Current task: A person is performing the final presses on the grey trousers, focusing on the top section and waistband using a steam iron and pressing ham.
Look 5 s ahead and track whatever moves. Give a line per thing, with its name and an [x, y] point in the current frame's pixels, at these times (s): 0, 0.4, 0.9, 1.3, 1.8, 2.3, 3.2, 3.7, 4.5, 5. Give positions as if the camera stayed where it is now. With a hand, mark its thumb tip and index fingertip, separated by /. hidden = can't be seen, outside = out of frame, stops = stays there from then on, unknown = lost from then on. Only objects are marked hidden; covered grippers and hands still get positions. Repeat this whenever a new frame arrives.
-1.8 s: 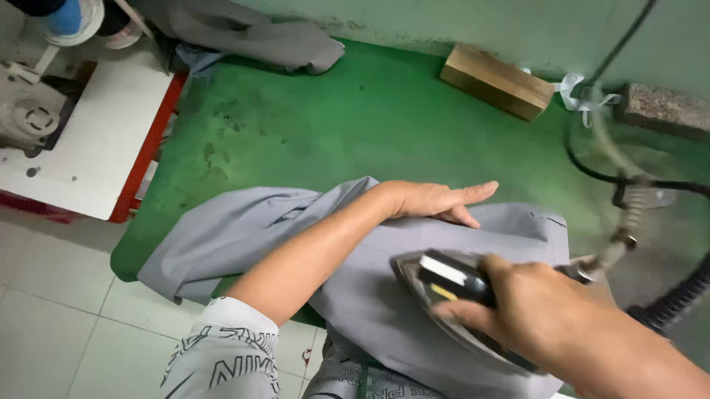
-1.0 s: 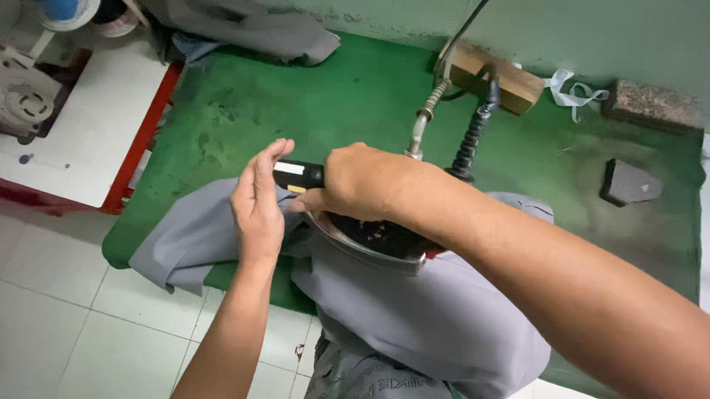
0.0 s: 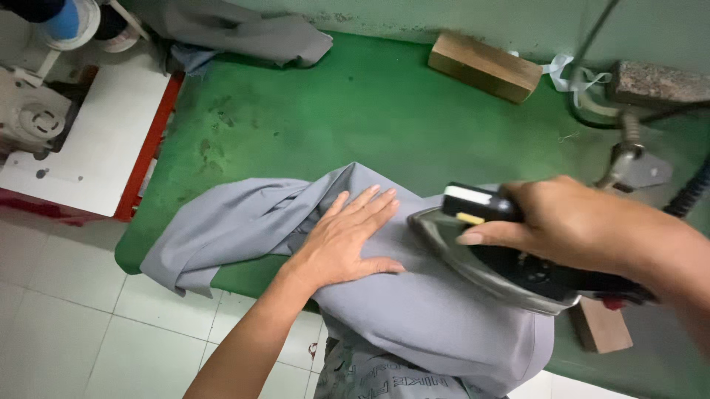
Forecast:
steam iron: [527, 257] [432, 231] [418, 265] [535, 319] [539, 319] [532, 308] [605, 304] [452, 254] [333, 203] [430, 214]
left hand: [401, 274]/[397, 209] [370, 271]/[335, 206] [324, 260]/[324, 193] [402, 291]/[394, 205] [410, 298]/[419, 208] [408, 297]/[418, 209] [410, 278]/[407, 207] [387, 272]/[353, 178] [389, 320]/[381, 299] [357, 284]/[359, 266]
right hand: [463, 240]/[505, 240] [357, 216]/[407, 210] [354, 281]/[402, 258] [513, 336]/[553, 319] [518, 334]/[552, 315] [501, 319]/[549, 304] [587, 298]/[635, 303] [376, 240]/[428, 234] [253, 202]/[309, 187] [349, 202]/[413, 194]

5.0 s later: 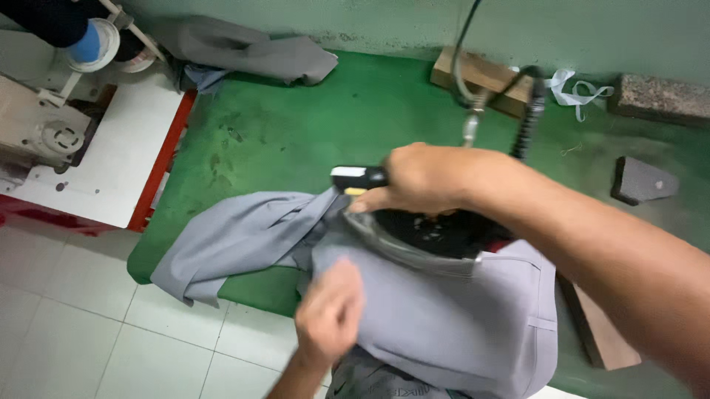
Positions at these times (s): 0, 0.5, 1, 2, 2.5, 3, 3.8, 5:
steam iron: [427, 229] [520, 248] [478, 251] [485, 296] [547, 326] [553, 325] [427, 246] [685, 150]
left hand: [358, 297]/[360, 279] [365, 256]/[357, 225] [363, 257]/[344, 218] [376, 316]/[367, 287] [413, 316]/[400, 248] [422, 318]/[407, 239] [381, 268]/[318, 201] [369, 268]/[349, 223]
right hand: [348, 217]/[411, 210] [460, 208]/[524, 223] [400, 236]/[453, 228] [444, 345]/[482, 309] [534, 346]/[579, 324] [530, 350]/[560, 329] [345, 229]/[400, 229] [706, 91]/[705, 132]

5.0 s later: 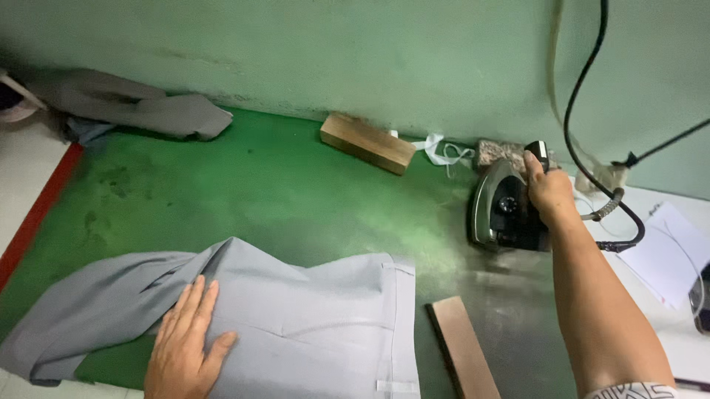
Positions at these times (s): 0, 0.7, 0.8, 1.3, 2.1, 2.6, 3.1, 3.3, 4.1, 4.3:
flat wooden clapper block: [464, 351] [448, 326] [442, 310] [214, 276] [301, 394] [391, 331] [198, 311] [226, 306] [458, 336] [448, 334]
left hand: [231, 337]/[214, 289] [212, 334]/[211, 288] [202, 334]/[207, 288] [160, 329]/[162, 283] [238, 368]/[240, 306] [260, 368]/[250, 306] [99, 325]/[119, 299] [111, 331]/[119, 295] [231, 322]/[218, 280] [180, 292]/[170, 265]
right hand: [528, 159]/[538, 189] [444, 338]/[463, 308] [443, 326]/[460, 295] [221, 294]/[214, 262] outside/[259, 377] [377, 361]/[378, 315] [160, 346]/[152, 307] [185, 342]/[171, 301] [439, 345]/[457, 313] [433, 348]/[438, 335]

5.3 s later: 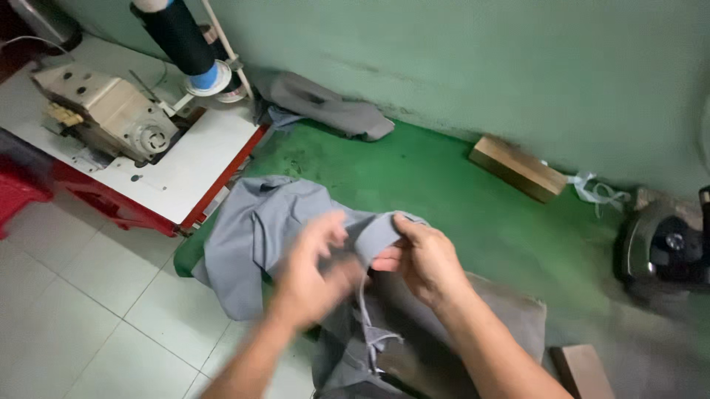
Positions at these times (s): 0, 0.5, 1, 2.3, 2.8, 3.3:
grey trousers: [294, 249] [275, 283] [283, 286] outside outside outside
padded pressing ham on wooden stand: [466, 332] [474, 275] [479, 239] [442, 143] stops
left hand: [361, 264]/[331, 210] [189, 336]/[185, 320] [210, 327]/[211, 321] [33, 375]/[49, 345] outside outside

